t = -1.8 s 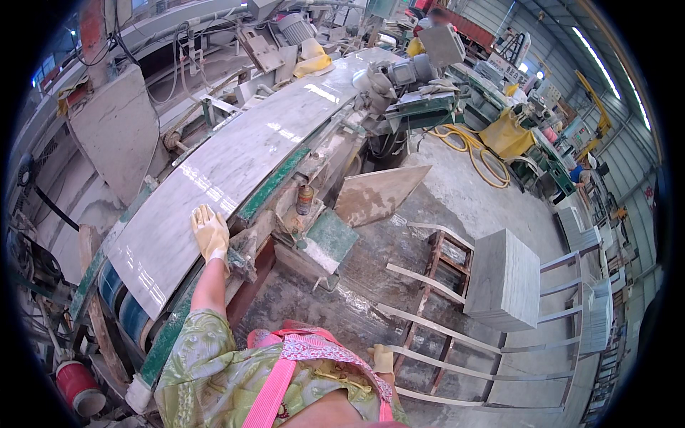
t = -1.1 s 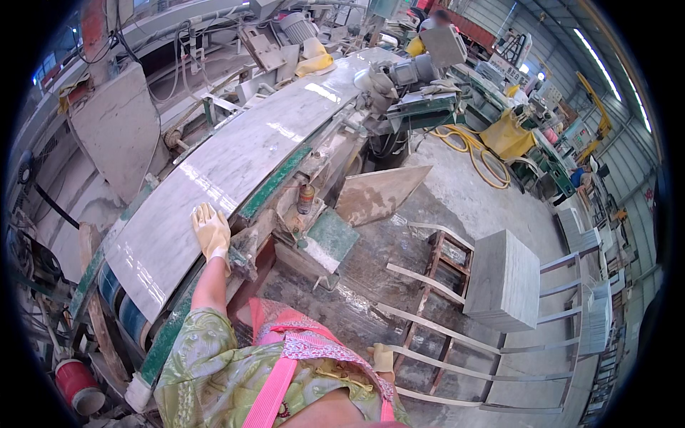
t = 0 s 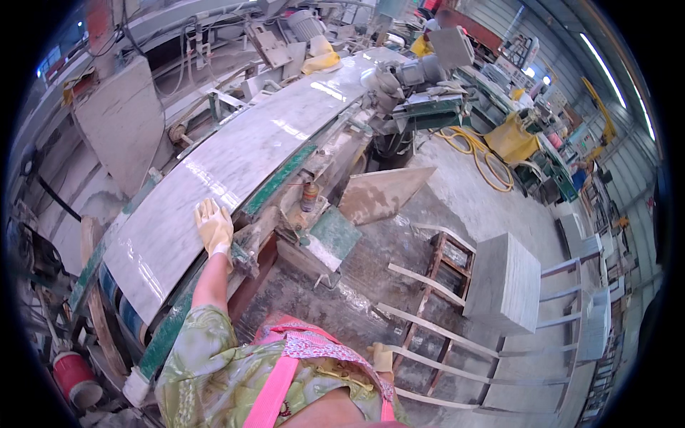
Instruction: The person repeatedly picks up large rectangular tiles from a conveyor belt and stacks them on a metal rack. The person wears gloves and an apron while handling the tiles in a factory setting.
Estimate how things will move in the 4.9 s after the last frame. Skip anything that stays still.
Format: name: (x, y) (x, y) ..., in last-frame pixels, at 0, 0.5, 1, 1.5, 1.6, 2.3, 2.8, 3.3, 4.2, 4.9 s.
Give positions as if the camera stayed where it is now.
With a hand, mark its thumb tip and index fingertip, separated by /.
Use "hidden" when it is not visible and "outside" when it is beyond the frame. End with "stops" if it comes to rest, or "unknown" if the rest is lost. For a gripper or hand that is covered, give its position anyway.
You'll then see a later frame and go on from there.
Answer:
large white marble tile: (189, 201) (189, 201) (189, 201) (189, 201) (189, 201) (171, 231) (168, 235) (164, 235) (168, 240) (150, 248)
left hand: (223, 209)/(211, 201) (231, 209)/(219, 199) (232, 210)/(221, 199) (228, 215)/(217, 202) (220, 221)/(207, 208) (136, 298)/(118, 304) (138, 306)/(122, 311) (140, 308)/(129, 315) (112, 304)/(124, 312) (113, 314)/(127, 322)
right hand: (377, 345)/(371, 347) (380, 333)/(380, 336) (345, 292)/(344, 300) (362, 307)/(358, 312) (368, 313)/(363, 319) (366, 321)/(362, 327) (369, 333)/(362, 336) (360, 325)/(355, 328) (328, 287)/(326, 288) (218, 182)/(228, 174)

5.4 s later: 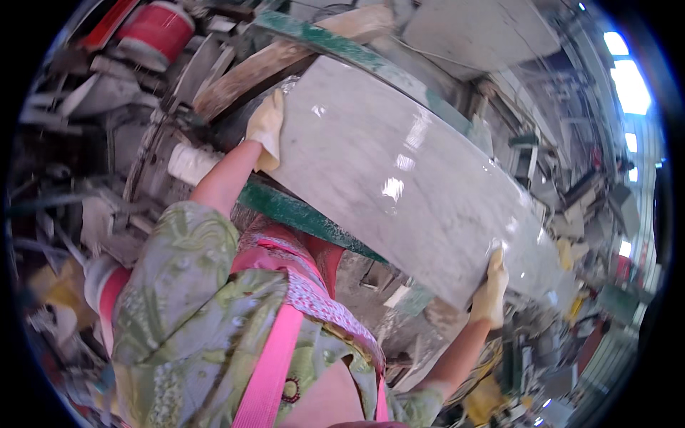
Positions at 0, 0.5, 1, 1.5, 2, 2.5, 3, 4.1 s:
large white marble tile: (385, 171) (387, 198) (382, 205) (415, 345) (359, 408) (379, 405) (388, 399) (375, 404)
left hand: (280, 100)/(273, 98) (297, 82)/(294, 79) (311, 58)/(311, 67) (485, 234)/(486, 220) (431, 403)/(425, 402) (415, 405)/(408, 408) (425, 402)/(417, 402) (404, 386)/(402, 381)
right hand: (499, 248)/(488, 245) (475, 298)/(466, 295) (440, 273)/(425, 272) (380, 380)/(382, 374) (280, 411)/(284, 397) (327, 405)/(320, 392) (346, 396)/(340, 386) (338, 392)/(335, 386)

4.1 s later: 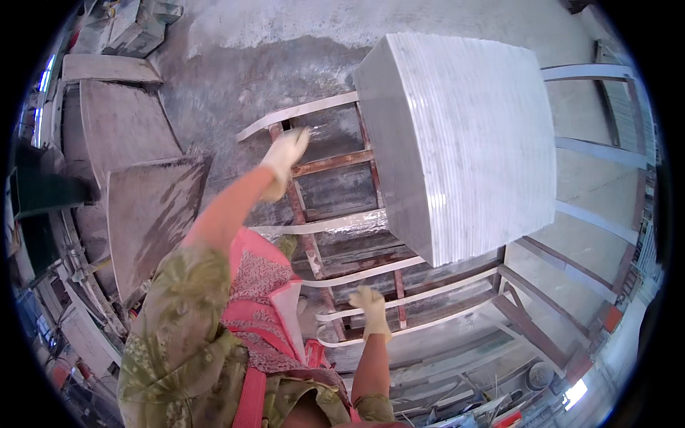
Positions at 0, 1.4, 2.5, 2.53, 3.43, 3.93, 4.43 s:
left hand: (306, 136)/(305, 139) (137, 356)/(133, 350) (139, 365)/(134, 361) stops
right hand: (365, 288)/(359, 288) (256, 334)/(256, 328) (237, 348)/(238, 345) (237, 348)/(238, 345) (244, 344)/(245, 337) (242, 350)/(245, 343) (245, 348)/(250, 340)

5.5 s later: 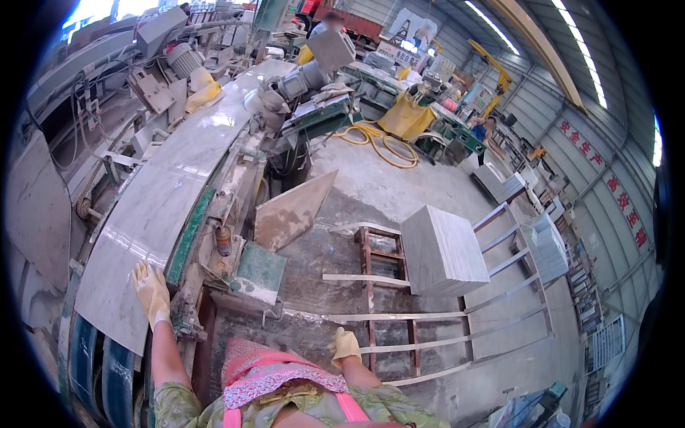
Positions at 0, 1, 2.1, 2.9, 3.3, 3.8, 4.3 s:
right hand: (338, 332)/(333, 339) (333, 341)/(330, 345) stops

